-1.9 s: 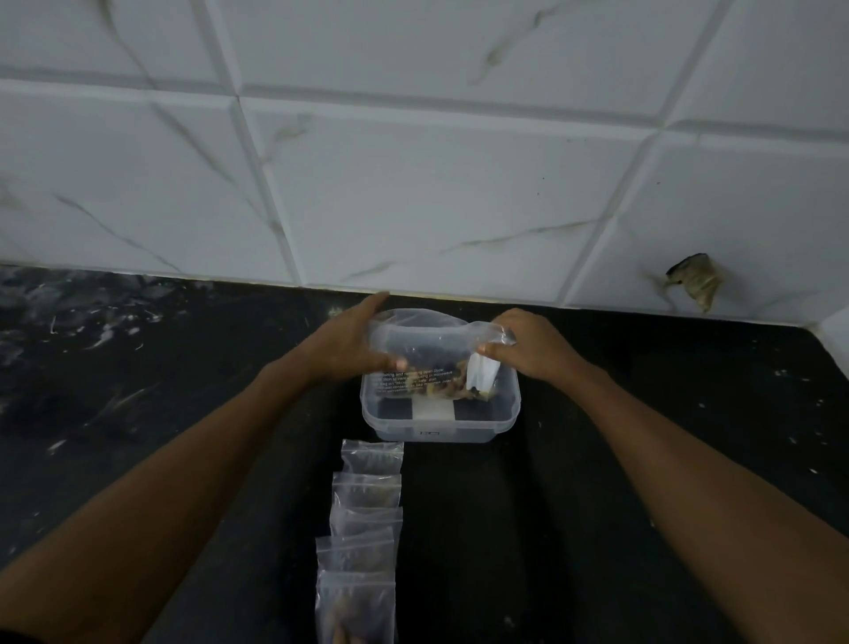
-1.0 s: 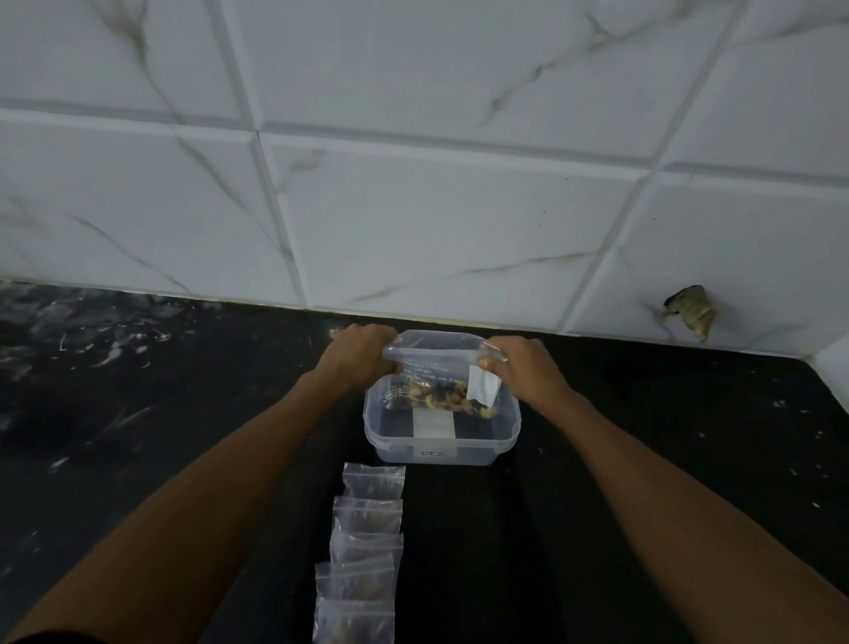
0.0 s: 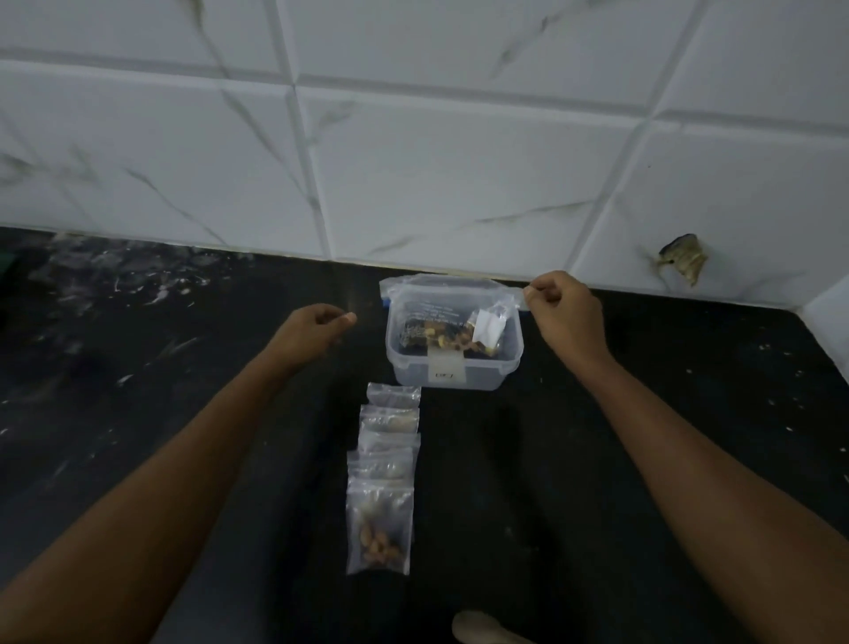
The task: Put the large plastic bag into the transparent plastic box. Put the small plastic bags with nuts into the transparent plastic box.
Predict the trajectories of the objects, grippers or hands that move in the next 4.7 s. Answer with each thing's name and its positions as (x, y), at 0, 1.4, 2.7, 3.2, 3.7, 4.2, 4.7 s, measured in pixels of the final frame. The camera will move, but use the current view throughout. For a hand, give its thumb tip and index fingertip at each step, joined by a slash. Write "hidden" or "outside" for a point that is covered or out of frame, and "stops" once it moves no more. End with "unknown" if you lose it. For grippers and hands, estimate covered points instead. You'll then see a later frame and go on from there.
small bag of nuts: (379, 530) (400, 499) hidden hidden hidden (493, 356) (493, 356)
small bag of nuts: (379, 471) (379, 471) (379, 471) (379, 471) (379, 471) (382, 496) (413, 467)
left hand: (353, 319)/(349, 318) (370, 495)/(378, 504) (394, 323)/(396, 332) (394, 323)/(396, 332) (347, 376)/(351, 386) (364, 522)/(360, 529) (373, 479)/(382, 477)
right hand: (530, 289)/(531, 288) (399, 516)/(406, 483) (480, 331)/(493, 326) (483, 334)/(497, 325) (478, 322)/(492, 332) (389, 520)/(401, 530) (401, 498)/(404, 459)

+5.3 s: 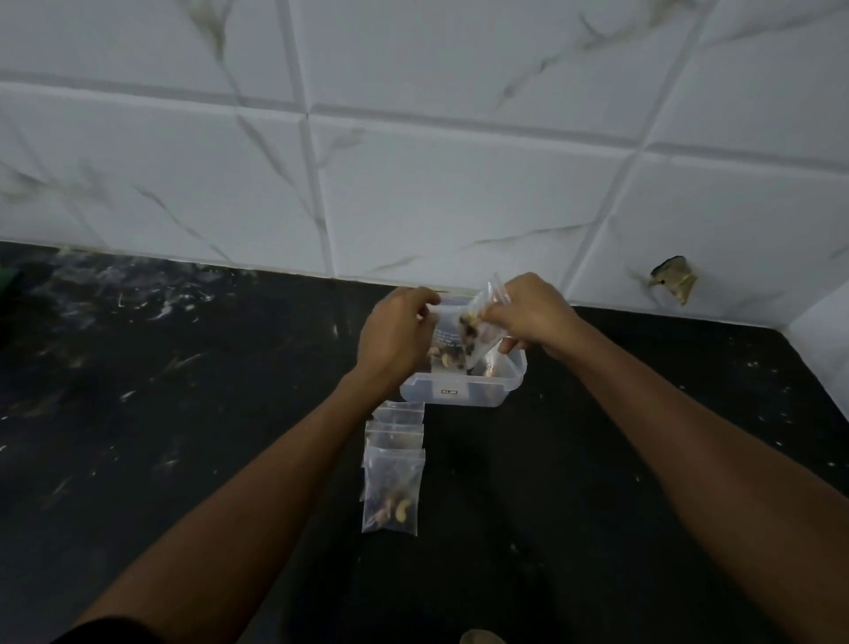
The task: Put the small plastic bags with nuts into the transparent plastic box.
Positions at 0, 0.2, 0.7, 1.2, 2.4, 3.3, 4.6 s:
small bag of nuts: (484, 325) (486, 340) (467, 366) (475, 360) hidden hidden (487, 356)
small bag of nuts: (393, 491) (393, 491) (393, 491) (393, 491) (430, 418) (464, 356) (471, 357)
small bag of nuts: (394, 437) (394, 437) (394, 437) (394, 437) (394, 437) (394, 437) (408, 452)
left hand: (433, 309)/(438, 296) (404, 331)/(395, 324) (404, 341)/(405, 348) (396, 337)/(398, 360) (402, 419)/(406, 423) (393, 341)/(399, 338) (386, 442)/(398, 442)
right hand: (486, 312)/(493, 322) (484, 335)/(489, 337) (468, 357)/(478, 349) (482, 341)/(494, 335) (424, 428)/(427, 413) (467, 361)/(477, 354) (405, 473)/(409, 443)

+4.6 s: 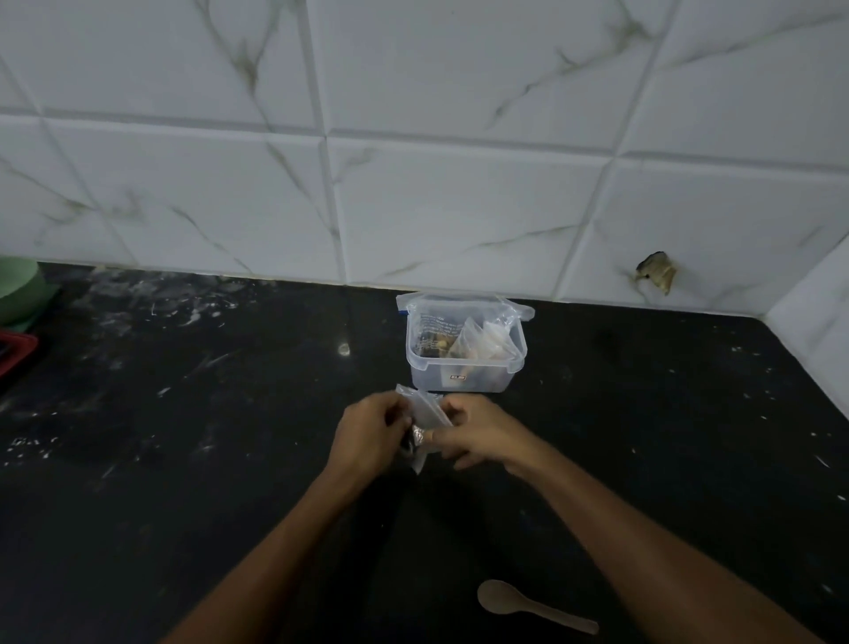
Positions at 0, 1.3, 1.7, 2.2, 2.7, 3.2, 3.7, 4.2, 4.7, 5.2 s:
small bag of nuts: (424, 424) (455, 338) (461, 324) stops
small bag of nuts: (414, 369) (414, 369) (414, 402) (418, 437) (447, 341) (449, 314) (435, 340) (431, 342) (449, 322) (449, 322)
left hand: (404, 416)/(415, 415) (402, 339)/(392, 330) (393, 404)/(389, 416) (397, 433)/(400, 437) (416, 334)/(422, 325) (408, 338)/(414, 339) (407, 340)/(413, 336) (408, 343)/(408, 335) (395, 320)/(422, 329) (389, 306)/(433, 316)
right hand: (423, 438)/(425, 415) (444, 354)/(465, 343) (443, 394)/(449, 411) (425, 446)/(433, 439) (455, 353)/(446, 344) (459, 327)/(454, 325) (445, 356)/(451, 348) (433, 341)/(443, 347) (549, 336)/(544, 347) (545, 330)/(510, 339)

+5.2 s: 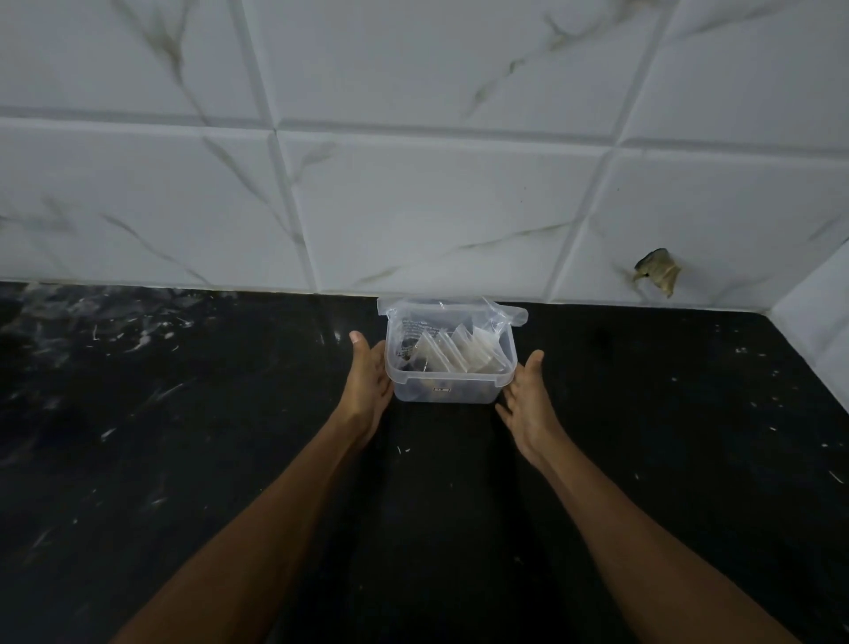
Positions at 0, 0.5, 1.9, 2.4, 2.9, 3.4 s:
wooden spoon: hidden hidden outside (467, 438) (448, 403) (446, 405)
left hand: (359, 331)/(411, 338) (368, 316)/(406, 324) (375, 526)/(419, 533) (367, 396)/(401, 409) (372, 363)/(400, 381) (372, 364)/(400, 383)
right hand: (538, 350)/(499, 355) (528, 330)/(501, 342) outside (471, 440)/(469, 438) (464, 396)/(459, 401) (464, 396)/(458, 404)

